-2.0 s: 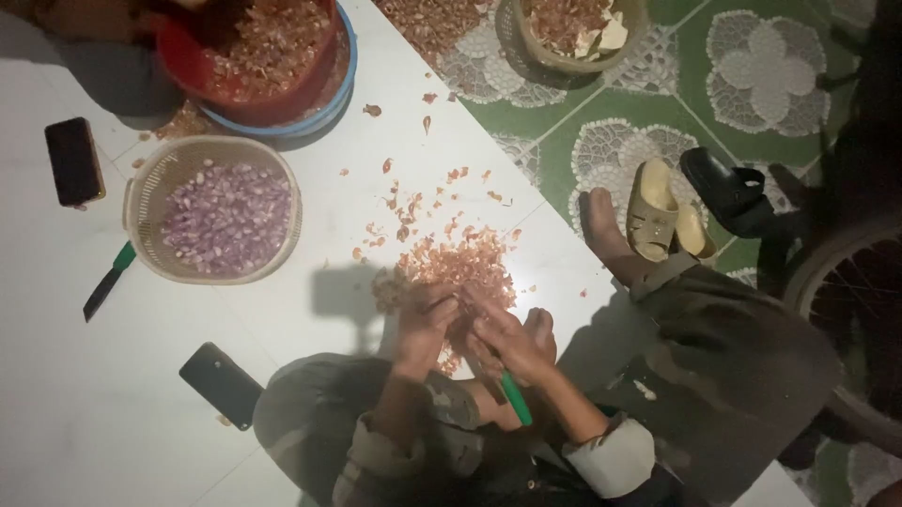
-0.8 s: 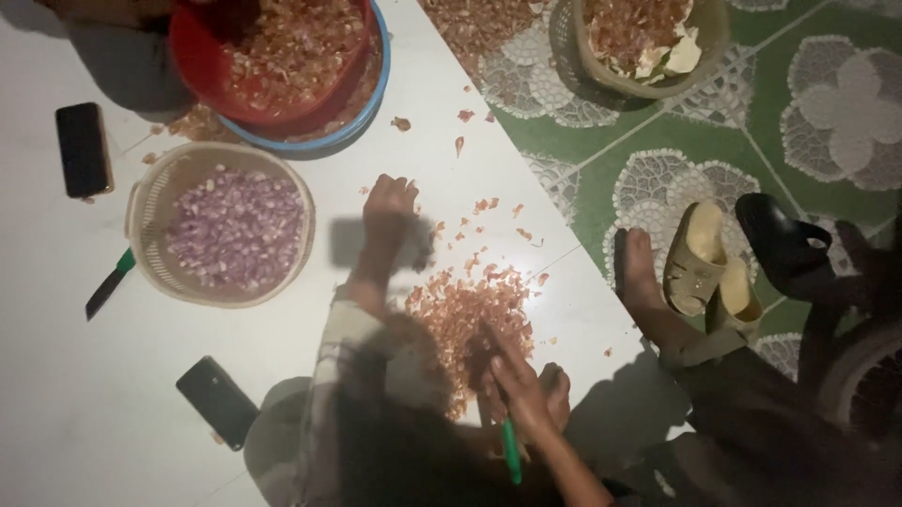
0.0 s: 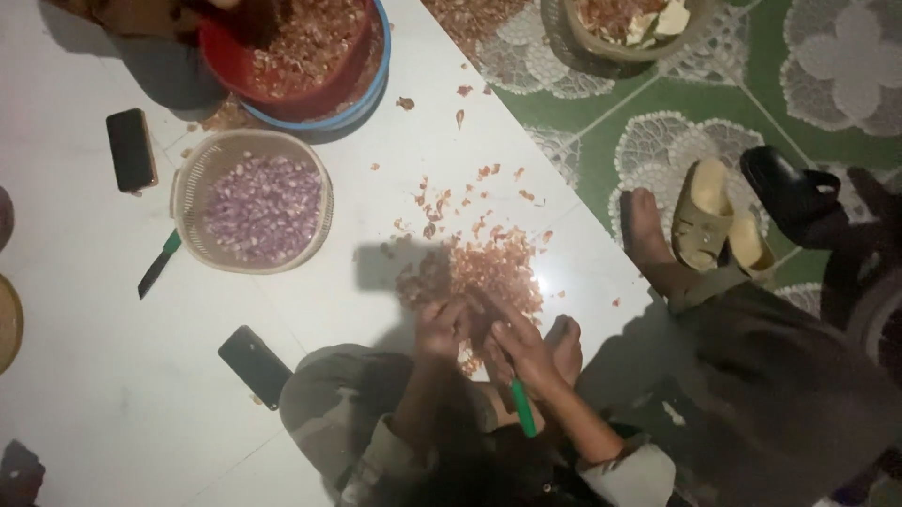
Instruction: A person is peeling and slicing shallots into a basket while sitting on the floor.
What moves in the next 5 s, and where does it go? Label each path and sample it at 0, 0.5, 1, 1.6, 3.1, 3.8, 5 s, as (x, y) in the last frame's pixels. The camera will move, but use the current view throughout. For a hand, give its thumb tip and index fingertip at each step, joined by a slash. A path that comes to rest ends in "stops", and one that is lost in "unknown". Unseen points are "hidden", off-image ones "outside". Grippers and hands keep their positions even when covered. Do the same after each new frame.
left hand: (463, 305)/(462, 304) (466, 293)/(479, 305) (481, 301)/(485, 302) (484, 301)/(479, 306) (459, 322)/(475, 306) (437, 344)/(470, 302) (431, 336)/(481, 301)
right hand: (496, 321)/(487, 290) (495, 325)/(492, 296) (494, 322)/(489, 293) (496, 322)/(489, 297) (496, 323)/(488, 294) (514, 315)/(504, 292) (493, 329)/(485, 303)

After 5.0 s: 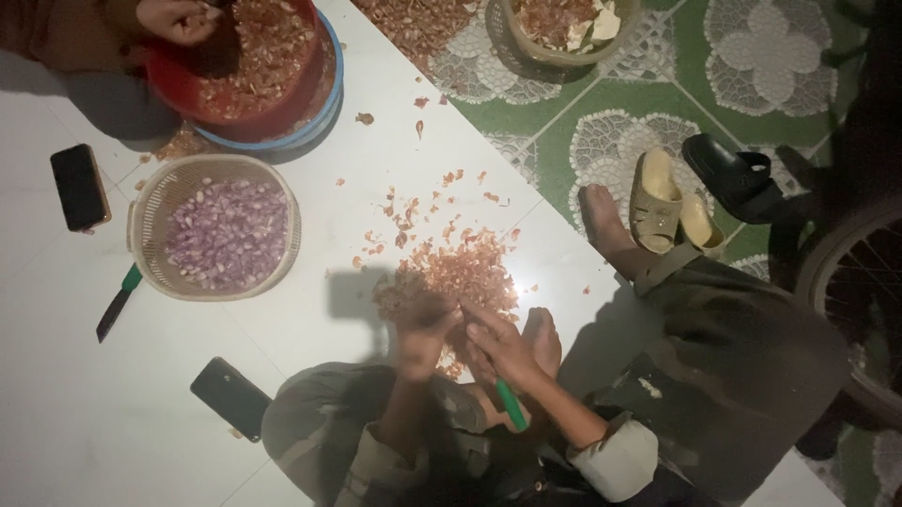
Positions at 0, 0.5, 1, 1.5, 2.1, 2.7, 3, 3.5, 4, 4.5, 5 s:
small shallot: (455, 308) (457, 307) (454, 301) (459, 298) (461, 303) (459, 298) (461, 302) (462, 297) (463, 296) (460, 300) (446, 292)
left hand: (412, 339)/(457, 300) (436, 311)/(463, 289) (451, 299)/(462, 288) (460, 305)/(462, 300) (464, 305)/(463, 299) (461, 301)/(459, 294) (465, 305)/(466, 295) (446, 329)/(462, 296) (460, 305)/(461, 293) (455, 302)/(454, 295) (440, 291)/(438, 280)
right hand: (472, 327)/(461, 303) (486, 311)/(462, 305) (473, 323)/(464, 299) (481, 311)/(468, 287) (483, 313)/(461, 306) (479, 320)/(464, 297) (482, 316)/(468, 300) (480, 313)/(470, 295) (488, 309)/(484, 282) (480, 316)/(468, 292) (479, 312)/(469, 293)

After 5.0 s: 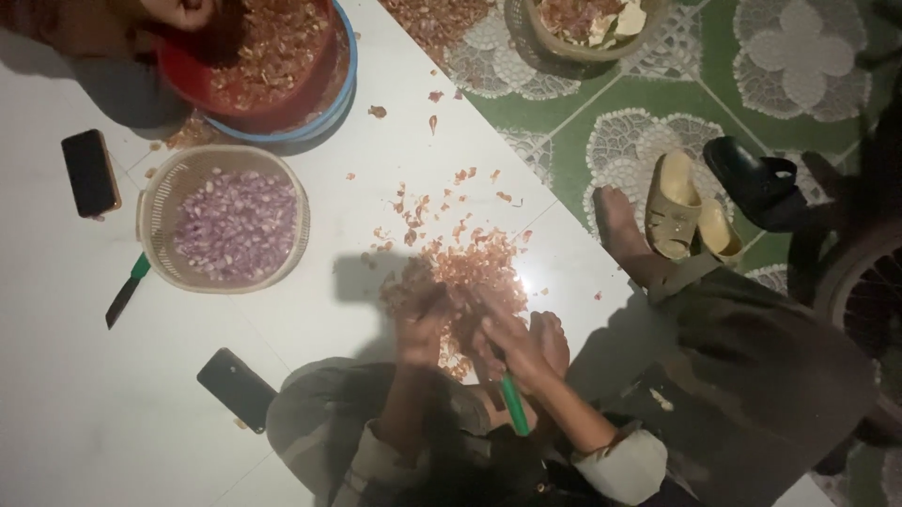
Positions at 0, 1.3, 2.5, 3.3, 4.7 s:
green-handled knife: (503, 373) (502, 361) (500, 394) stops
left hand: (447, 293)/(445, 282) (387, 178)/(390, 176) (442, 314)/(446, 336) (465, 320)/(462, 313) (459, 317)/(458, 307)
right hand: (486, 318)/(476, 296) (488, 310)/(484, 283) (478, 344)/(468, 311) stops

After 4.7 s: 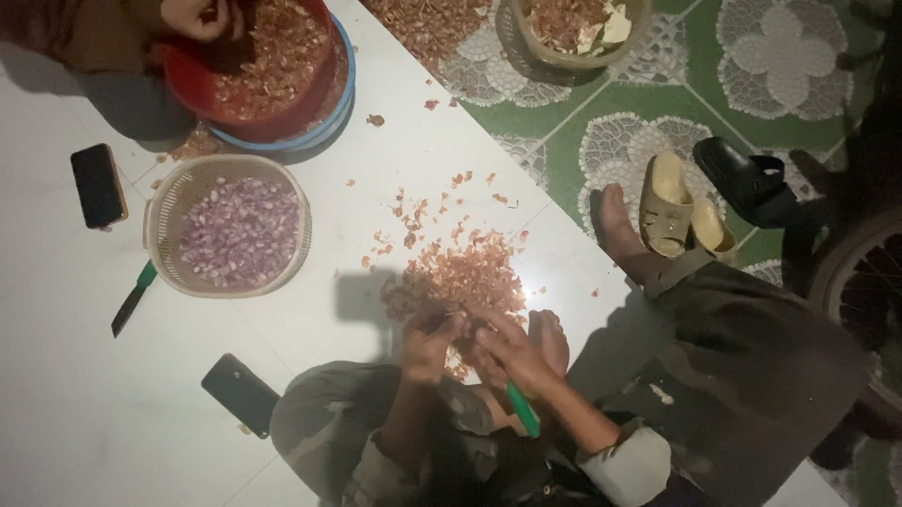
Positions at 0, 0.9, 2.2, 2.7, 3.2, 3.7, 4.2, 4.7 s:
left hand: (461, 311)/(460, 301) (439, 358)/(455, 308) (460, 321)/(461, 314) (459, 323)/(449, 319) (466, 314)/(467, 306) (464, 313)/(466, 307) (458, 310)/(459, 298) (458, 308)/(458, 298)
right hand: (482, 331)/(470, 308) (485, 331)/(471, 306) (486, 324)/(476, 309) (483, 328)/(476, 311) (496, 314)/(486, 293) (490, 325)/(475, 305) (482, 330)/(466, 306) (480, 334)/(466, 306)

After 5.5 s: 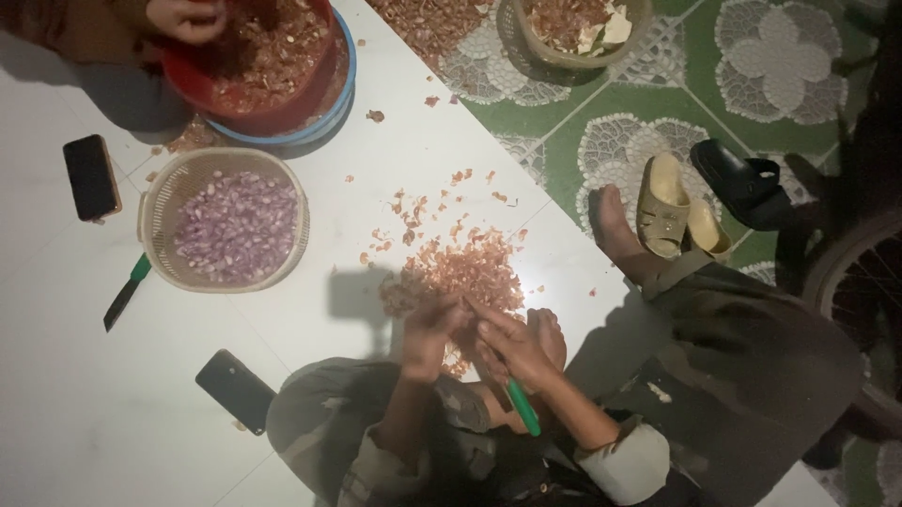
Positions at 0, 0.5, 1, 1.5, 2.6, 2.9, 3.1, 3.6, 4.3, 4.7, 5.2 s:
green-handled knife: (506, 375) (509, 373) (505, 376) (508, 371) (506, 363) (504, 368) (505, 366) (503, 370) (505, 393) (502, 388) (509, 387)
small shallot: hidden hidden hidden hidden hidden (393, 211) (395, 202) (420, 246) (464, 327) (464, 329) (460, 319)
left hand: (456, 304)/(460, 290) (455, 309)/(457, 302) (461, 305)/(464, 296) (460, 304)/(461, 293) (274, 234)/(246, 227) (392, 214)/(391, 214) (389, 220)/(395, 216) (427, 297)/(427, 281) (471, 323)/(463, 311) (470, 326)/(467, 317) (461, 322)/(456, 305)
right hand: (483, 326)/(469, 302) (489, 321)/(480, 296) (482, 323)/(469, 300) (487, 322)/(477, 296) (490, 308)/(499, 300) (489, 310)/(500, 317) (503, 311)/(503, 298) (495, 312)/(486, 310) (484, 339)/(474, 322) (484, 334)/(477, 321) (482, 336)/(473, 306)

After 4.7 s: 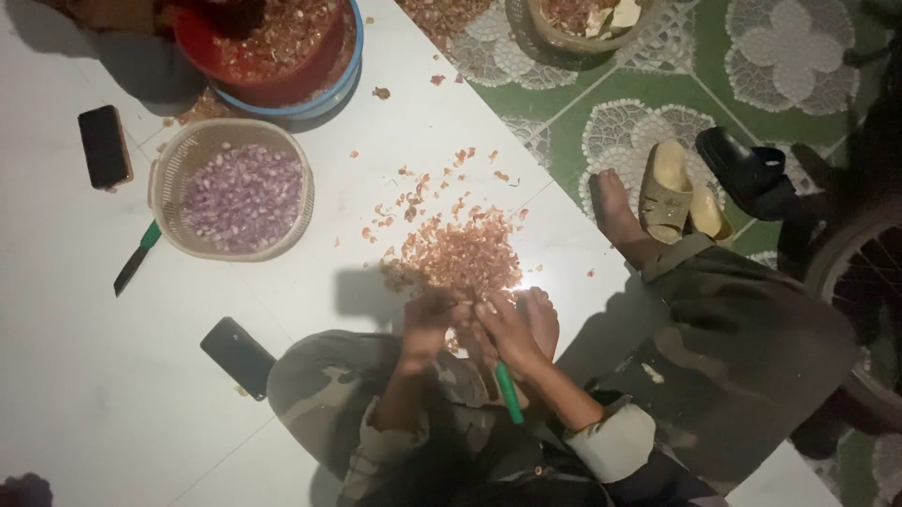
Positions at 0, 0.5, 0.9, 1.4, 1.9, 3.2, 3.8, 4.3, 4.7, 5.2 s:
left hand: (468, 298)/(466, 290) (459, 293)/(455, 278) (466, 299)/(462, 288) (460, 297)/(465, 293) (453, 328)/(467, 307) (460, 296)/(460, 278) (467, 296)/(461, 286) (463, 295)/(458, 289) (459, 293)/(458, 287) (432, 319)/(450, 281)

